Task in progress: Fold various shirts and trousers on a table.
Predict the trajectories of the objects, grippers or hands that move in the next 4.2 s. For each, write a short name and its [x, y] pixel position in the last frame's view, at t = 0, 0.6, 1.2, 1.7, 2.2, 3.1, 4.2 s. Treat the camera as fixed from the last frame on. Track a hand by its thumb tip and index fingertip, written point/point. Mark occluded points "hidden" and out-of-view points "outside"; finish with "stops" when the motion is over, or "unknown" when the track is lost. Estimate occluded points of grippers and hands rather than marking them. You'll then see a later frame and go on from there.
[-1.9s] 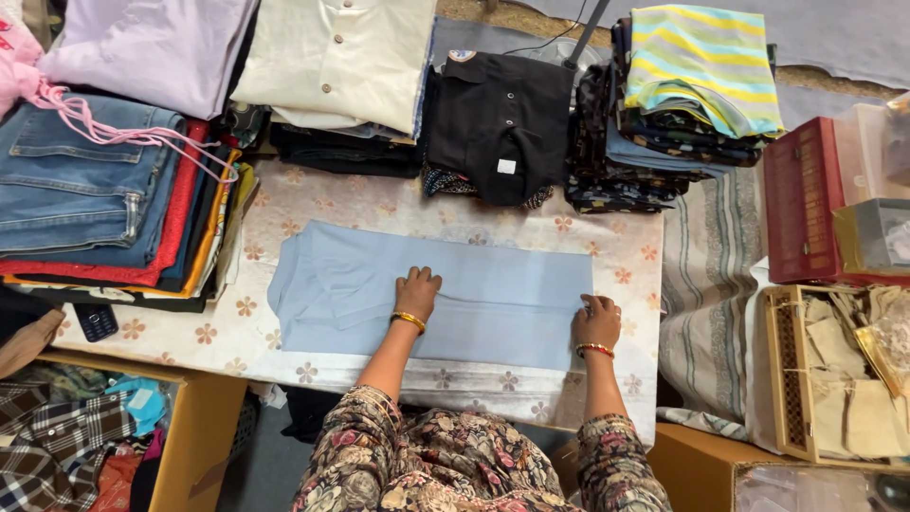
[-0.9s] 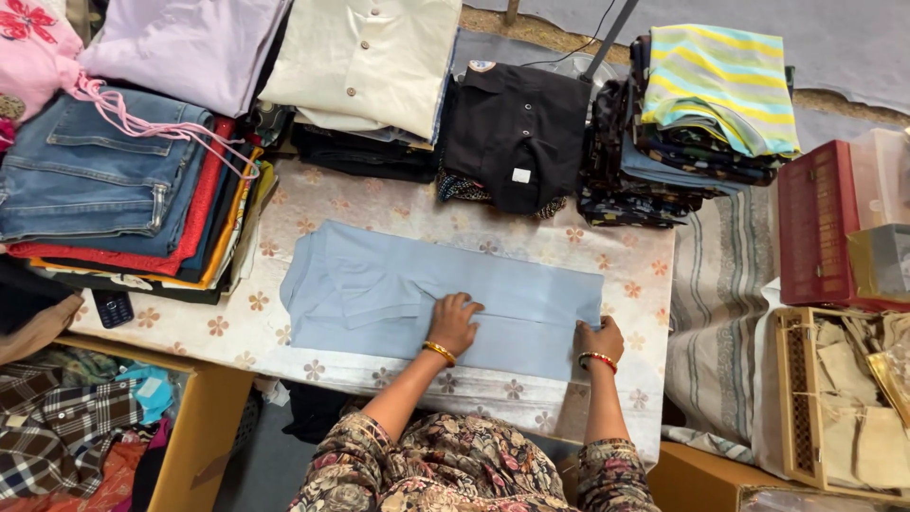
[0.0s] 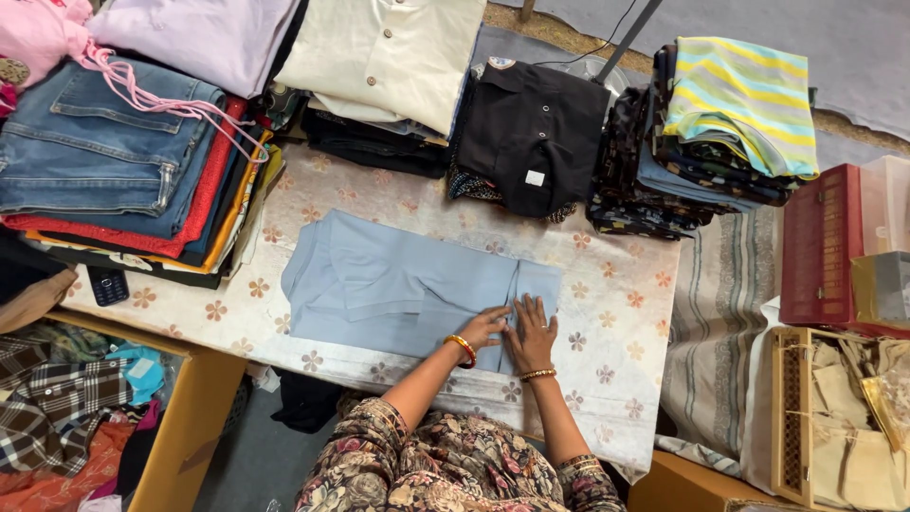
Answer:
light blue polo shirt: [421, 296] [417, 297] [414, 295] [412, 296] [409, 298] [376, 298] [369, 297]
left hand: [507, 319]/[512, 307] [507, 318]/[512, 308] [480, 322]/[480, 300] [491, 342]/[499, 307] [488, 333]/[493, 310] [368, 321]/[377, 316] [342, 321]/[335, 317]
right hand: [505, 325]/[515, 298] [506, 318]/[511, 292] [483, 318]/[490, 292] [496, 292]/[509, 264] [527, 322]/[547, 300] [411, 295]/[399, 278] [372, 236]/[371, 225]

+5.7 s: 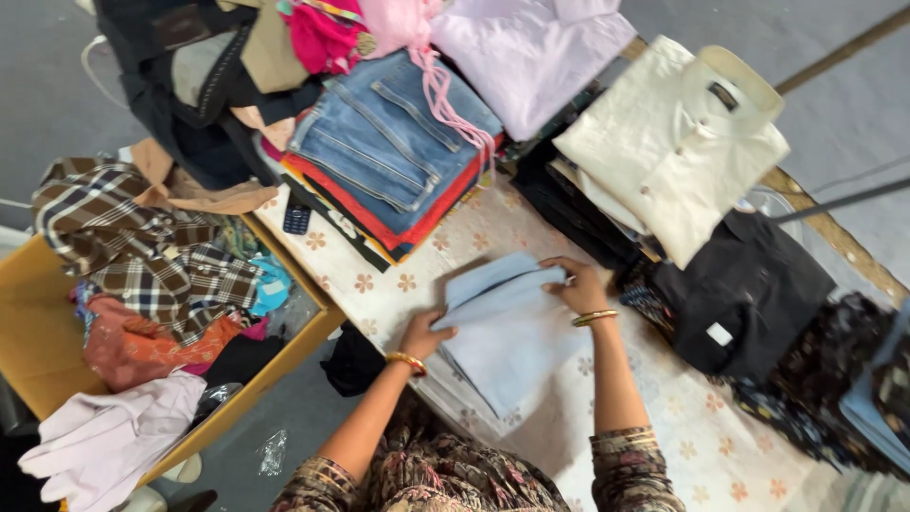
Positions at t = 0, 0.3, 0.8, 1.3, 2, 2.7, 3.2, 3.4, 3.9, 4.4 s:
light blue polo shirt: [508, 327] [559, 307] [514, 338] [513, 340] [514, 342] [523, 349] [522, 358] [524, 361] [519, 359] [519, 351]
left hand: [457, 331]/[449, 319] [485, 322]/[493, 308] [449, 358]/[445, 342] [452, 354]/[448, 348] [448, 347]/[444, 334] [484, 266]/[488, 272] [476, 272]/[475, 280] [484, 275]/[480, 278] [475, 294]/[469, 290] [464, 362]/[455, 340]
right hand: [543, 288]/[544, 263] [618, 339]/[631, 319] [563, 396]/[570, 381] [559, 389]/[559, 391] [564, 382]/[563, 382] [601, 302]/[593, 308] [603, 314]/[603, 317] [598, 313]/[599, 315] [586, 346]/[586, 350] [562, 395]/[570, 395]

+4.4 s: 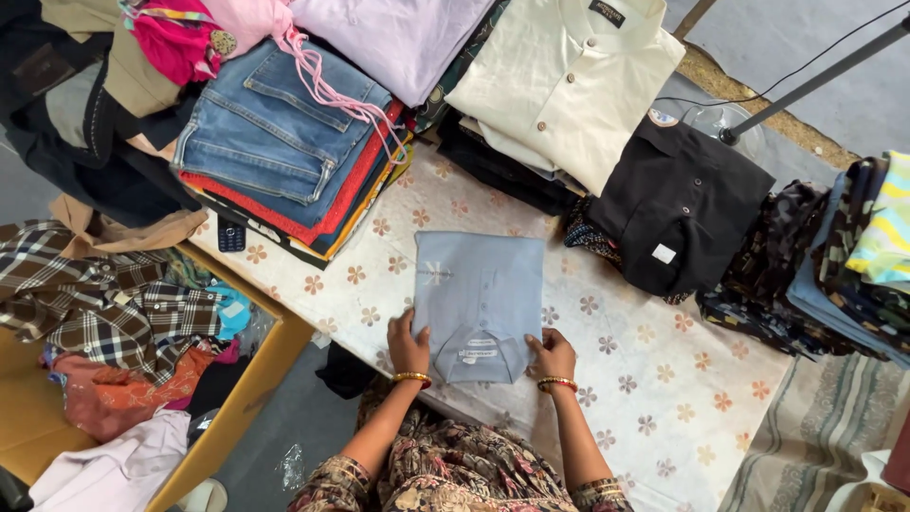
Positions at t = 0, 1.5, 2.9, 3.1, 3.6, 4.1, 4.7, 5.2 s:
light blue polo shirt: [478, 303] [486, 305] [480, 302] [479, 303] [478, 302] [518, 348] [516, 318] [516, 339]
left hand: [426, 326]/[411, 306] [433, 238]/[426, 233] [442, 333]/[440, 303] [429, 360]/[433, 331] [432, 336]/[418, 304] [603, 455]/[585, 366] [455, 323]/[443, 299] [477, 346]/[474, 311]
right hand: [529, 335]/[539, 333] [543, 250]/[550, 240] [523, 342]/[531, 317] [526, 358]/[543, 334] [527, 333]/[531, 331] [517, 270]/[504, 258] [543, 360]/[574, 340] [569, 377]/[579, 354]

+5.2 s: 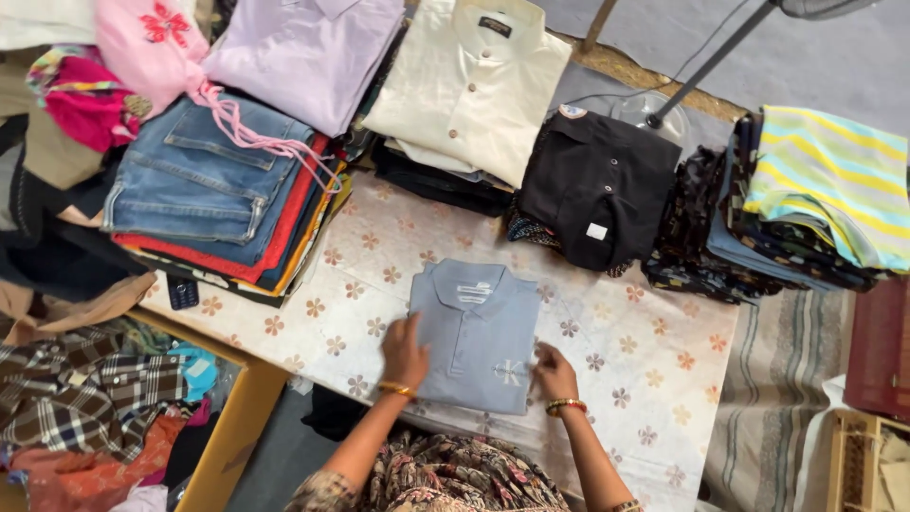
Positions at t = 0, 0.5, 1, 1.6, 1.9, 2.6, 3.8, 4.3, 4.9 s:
left hand: [432, 349]/[423, 315] [525, 304]/[524, 293] [531, 302]/[528, 294] [425, 280]/[421, 277] [432, 283]/[426, 276] [434, 282]/[424, 282] [456, 311]/[450, 277] [462, 314]/[457, 276] [463, 365]/[464, 334]
right hand: [531, 364]/[538, 341] [530, 325]/[545, 307] [522, 313]/[523, 305] [528, 300]/[532, 295] [533, 302]/[536, 298] [530, 302]/[535, 299] [489, 317]/[512, 288] [487, 317]/[511, 286] [463, 375]/[470, 343]

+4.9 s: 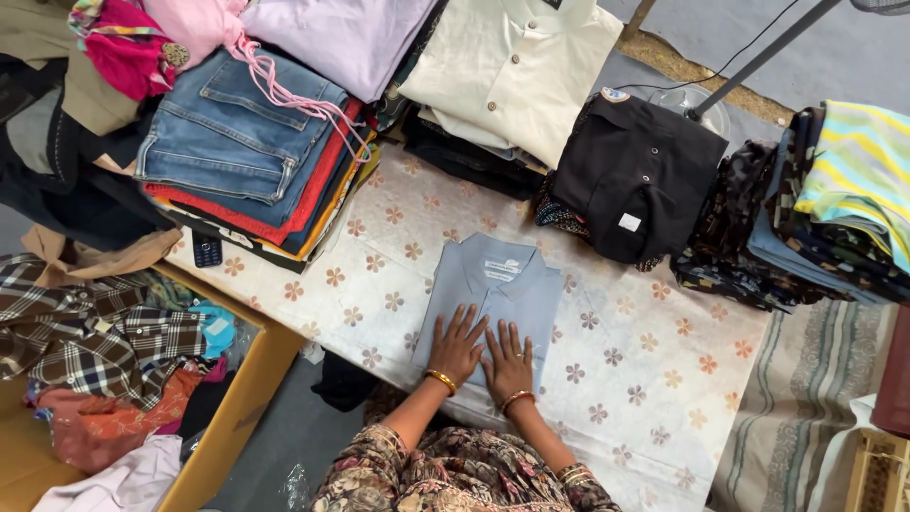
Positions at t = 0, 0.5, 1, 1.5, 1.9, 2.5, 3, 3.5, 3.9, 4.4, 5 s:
light blue polo shirt: [491, 310] [491, 310] [491, 310] [491, 310] [491, 310] [491, 310] [491, 310] [491, 310] [490, 318] [497, 339] [662, 256]
left hand: [482, 344]/[486, 314] [449, 344]/[442, 312] [446, 354]/[441, 321] [464, 345]/[461, 312] [477, 286]/[469, 252] [483, 277]/[479, 246] [471, 278]/[458, 246] [450, 327]/[442, 295] [435, 329]/[425, 297] [460, 319]/[464, 304] [602, 247]/[609, 223]
right hand: [482, 355]/[491, 323] [513, 363]/[531, 333] [511, 368]/[526, 337] [512, 348]/[531, 317] [522, 302]/[547, 272] [521, 284]/[539, 258] [526, 288]/[549, 262] [519, 350]/[540, 322] [524, 353]/[548, 324] [532, 354]/[537, 331] [676, 291]/[689, 252]

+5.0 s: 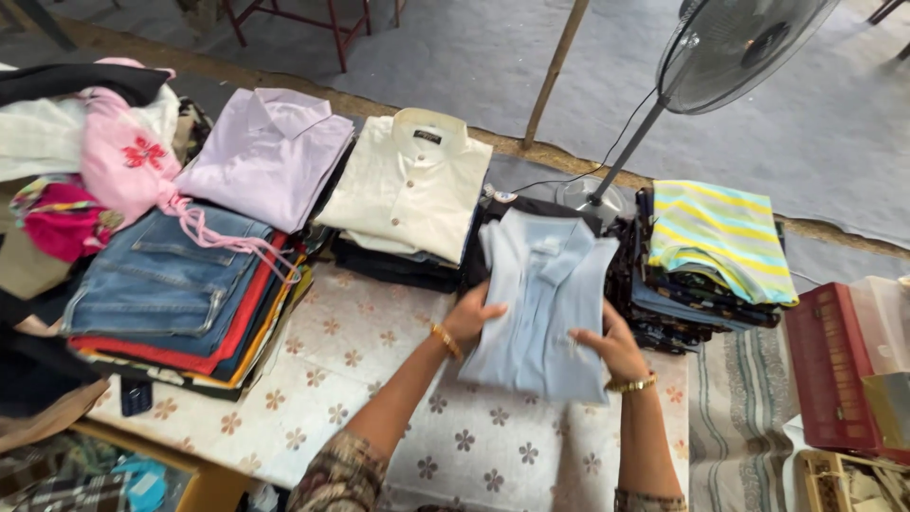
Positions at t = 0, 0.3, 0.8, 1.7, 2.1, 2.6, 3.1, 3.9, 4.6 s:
light blue polo shirt: [542, 303] [538, 248] [529, 250] stops
small black garment: outside outside outside outside outside outside outside [43, 458] [170, 509]
left hand: [503, 305]/[507, 282] [494, 250]/[485, 226] [515, 274]/[514, 249] [328, 417]/[328, 396] [151, 443]/[144, 432] [192, 494]/[190, 506] [190, 504]/[194, 504] [23, 474]/[14, 486] outside
right hand: [571, 331]/[575, 295] [572, 281]/[594, 260] [534, 293]/[551, 269] [521, 411]/[537, 382] [516, 423]/[533, 394] [486, 446]/[502, 410] [478, 455]/[493, 418] [475, 451]/[488, 414] [485, 445]/[496, 410]

